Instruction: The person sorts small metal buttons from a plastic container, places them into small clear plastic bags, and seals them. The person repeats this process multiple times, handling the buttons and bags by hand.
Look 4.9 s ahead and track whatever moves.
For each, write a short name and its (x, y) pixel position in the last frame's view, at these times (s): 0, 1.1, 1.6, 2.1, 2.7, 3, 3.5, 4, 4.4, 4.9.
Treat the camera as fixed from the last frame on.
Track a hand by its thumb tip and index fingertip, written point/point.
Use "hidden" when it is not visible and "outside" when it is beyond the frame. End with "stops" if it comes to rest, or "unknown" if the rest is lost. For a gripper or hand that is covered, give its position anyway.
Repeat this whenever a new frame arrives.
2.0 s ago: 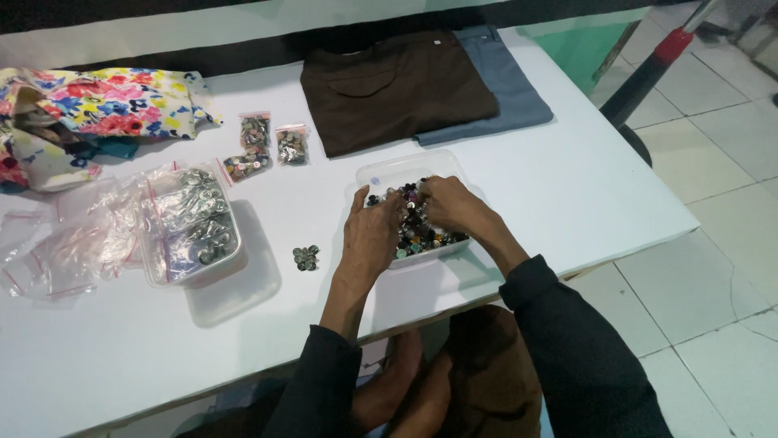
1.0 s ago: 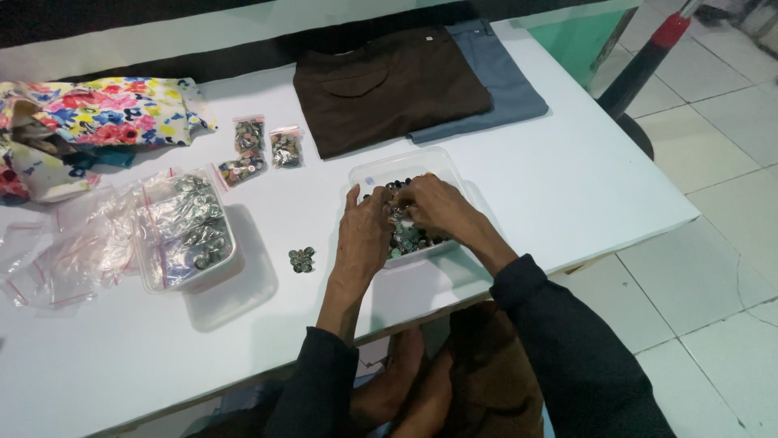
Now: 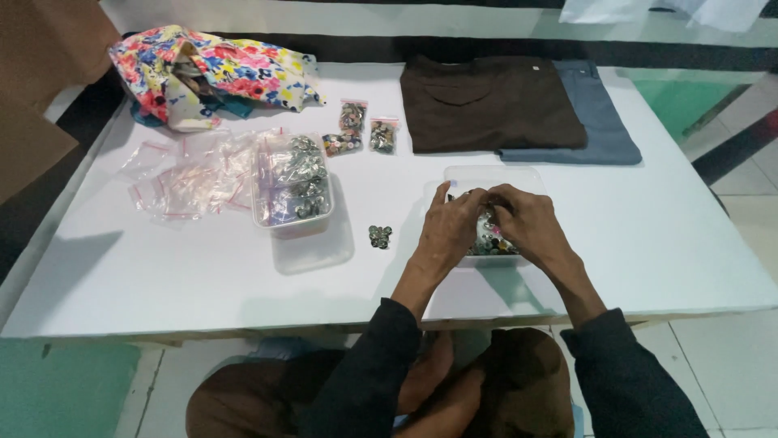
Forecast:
left hand: (479, 209)/(485, 201) (366, 251)/(367, 241) (362, 251)/(365, 238) (364, 251)/(362, 236) (368, 248)/(363, 224) (370, 248)/(363, 225) (368, 250)/(363, 231) (361, 252)/(356, 231) (337, 282)/(327, 268) (174, 240)/(153, 215)
right hand: (492, 205)/(481, 196) (392, 246)/(388, 240) (393, 249)/(389, 237) (390, 251)/(390, 237) (386, 246)/(390, 223) (384, 246)/(389, 225) (384, 247)/(390, 227) (378, 248)/(382, 226) (382, 255)/(385, 235) (189, 246)/(175, 215)

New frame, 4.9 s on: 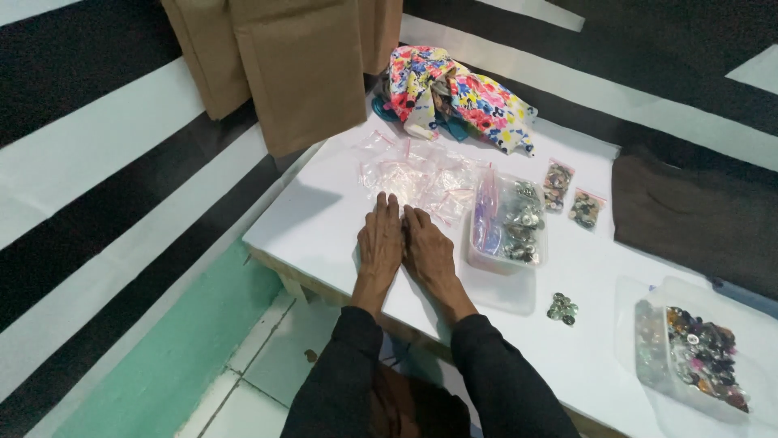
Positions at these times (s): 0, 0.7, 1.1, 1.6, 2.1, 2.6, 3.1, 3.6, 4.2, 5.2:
small clear zip bag: hidden (404, 211) (438, 279) (575, 332) (591, 328) (608, 330) (603, 333) (626, 348) (646, 361) (652, 405)
left hand: (396, 228)/(392, 200) (398, 220)/(402, 215) (433, 280)/(431, 274) (559, 319)/(562, 313) (591, 330)/(579, 317) (601, 346)/(600, 342) (589, 351)/(601, 343) (619, 357)/(633, 356) (645, 350)/(638, 348) (637, 416)/(655, 403)
right hand: (404, 238)/(405, 207) (410, 232)/(409, 223) (454, 292)/(449, 291) (594, 345)/(582, 341) (599, 340)/(593, 339) (604, 351)/(596, 347) (607, 355)/(607, 350) (631, 370)/(636, 355) (648, 380)/(641, 370) (664, 424)/(656, 422)

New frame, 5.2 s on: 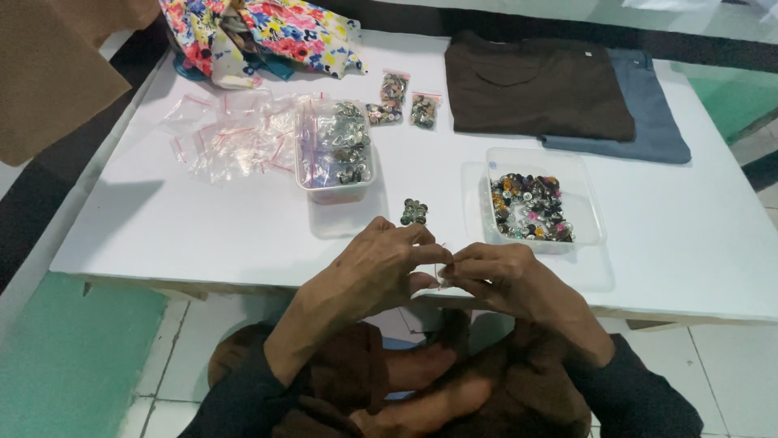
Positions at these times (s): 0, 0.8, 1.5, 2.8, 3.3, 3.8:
small clear zip bag: (440, 268) (430, 287) (415, 300) (389, 232) (399, 221) (400, 221)
left hand: (430, 282)/(444, 264) (413, 295)/(432, 281) (390, 290)/(407, 284) (379, 233)/(381, 225) (389, 225)/(391, 219) (395, 229)/(396, 220)
right hand: (451, 279)/(443, 280) (452, 306)/(449, 309) (454, 295)/(434, 289) (426, 218)/(425, 207) (436, 216)/(437, 206) (411, 217)/(405, 193)

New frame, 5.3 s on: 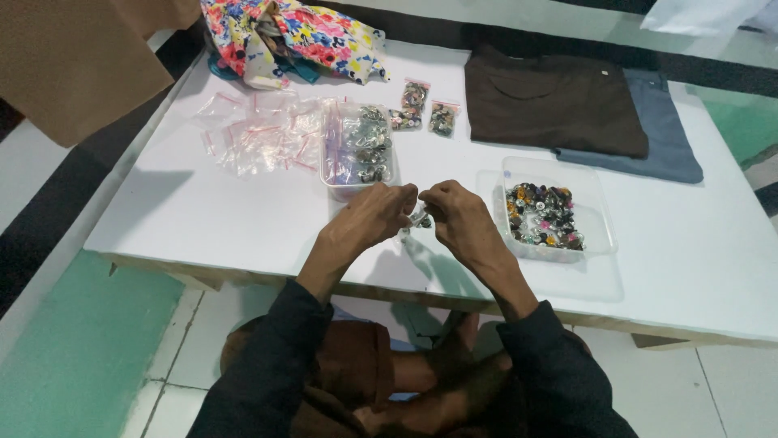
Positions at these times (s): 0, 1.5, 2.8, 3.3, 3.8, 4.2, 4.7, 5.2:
small clear zip bag: (410, 219) (399, 215) (403, 218) (420, 219) (419, 219) (417, 225) (420, 221) (399, 185)
bunch of dark metal buttons: (419, 220) (398, 222) (400, 225) (420, 236) (420, 230) (415, 233) (416, 228) (409, 186)
left hand: (402, 225)/(411, 208) (394, 210)/(398, 202) (404, 211)/(403, 203) (420, 225)/(421, 189) (435, 221)/(416, 212) (425, 214)/(424, 211) (417, 207)/(419, 207) (363, 174)/(358, 174)
right hand: (427, 205)/(420, 199) (435, 206)/(427, 188) (419, 217)/(410, 201) (439, 212)/(429, 202) (430, 208)/(427, 203) (426, 210)/(423, 209) (420, 220)/(420, 201) (413, 171)/(418, 160)

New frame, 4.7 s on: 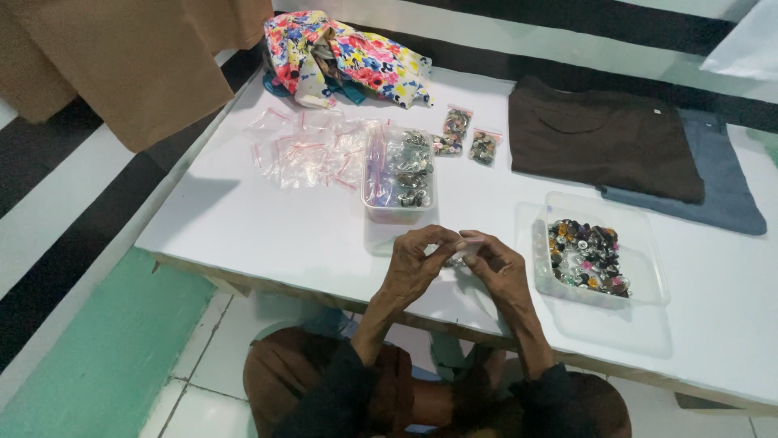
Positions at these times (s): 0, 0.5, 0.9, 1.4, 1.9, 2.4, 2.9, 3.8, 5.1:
small clear zip bag: (461, 252) (443, 214) (407, 187) (402, 189) (405, 195) stops
bunch of dark metal buttons: (457, 259) (452, 216) (417, 189) (412, 191) (415, 199) stops
left hand: (464, 241)/(467, 241) (411, 202)/(407, 202) (387, 186)/(382, 190) (378, 188)/(375, 166) (379, 186)/(376, 169) (382, 185)/(375, 168) (452, 197)/(437, 170) (566, 239)/(571, 237) (606, 223)/(604, 219)
right hand: (464, 252)/(465, 232) (461, 203)/(466, 192) (426, 177)/(434, 170) (420, 189)/(420, 175) (425, 196)/(424, 179) (427, 196)/(426, 177) (494, 214)/(501, 188) (611, 247)/(605, 240) (613, 267)/(606, 264)

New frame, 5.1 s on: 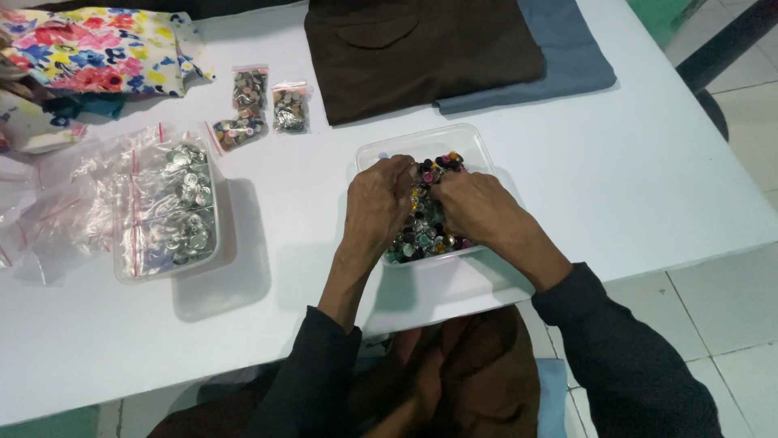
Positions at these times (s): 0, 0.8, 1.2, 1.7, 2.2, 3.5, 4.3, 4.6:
pair of dark metal buttons: hidden (424, 177) (422, 172) (310, 227) (300, 248) stops
left hand: (411, 169)/(414, 162) (409, 179)/(414, 158) (414, 173)/(424, 166) (299, 234)/(306, 217) (291, 258)/(298, 247) (373, 203)/(381, 179) (398, 201)/(397, 194) (400, 198)/(400, 189)
right hand: (452, 206)/(447, 203) (432, 175)/(417, 168) (426, 174)/(416, 160) (309, 236)/(306, 230) (306, 252)/(308, 240) (407, 193)/(396, 189) (428, 197)/(421, 191) (426, 196)/(417, 192)

